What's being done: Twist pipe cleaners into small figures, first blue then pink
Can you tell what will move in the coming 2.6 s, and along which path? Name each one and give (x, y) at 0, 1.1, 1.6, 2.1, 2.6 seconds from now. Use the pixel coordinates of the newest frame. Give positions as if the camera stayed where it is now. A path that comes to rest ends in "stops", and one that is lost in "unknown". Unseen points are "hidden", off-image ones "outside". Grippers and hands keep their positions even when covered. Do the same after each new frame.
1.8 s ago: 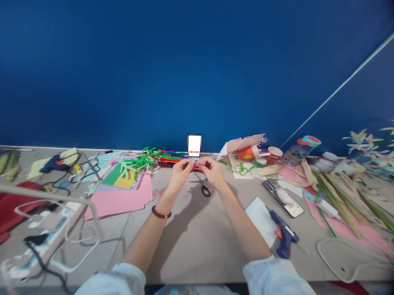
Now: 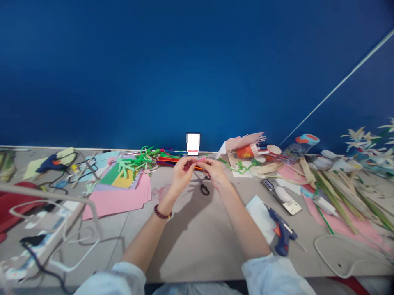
pink pipe cleaner: (206, 172) (207, 174) (207, 178) (206, 195) (206, 195)

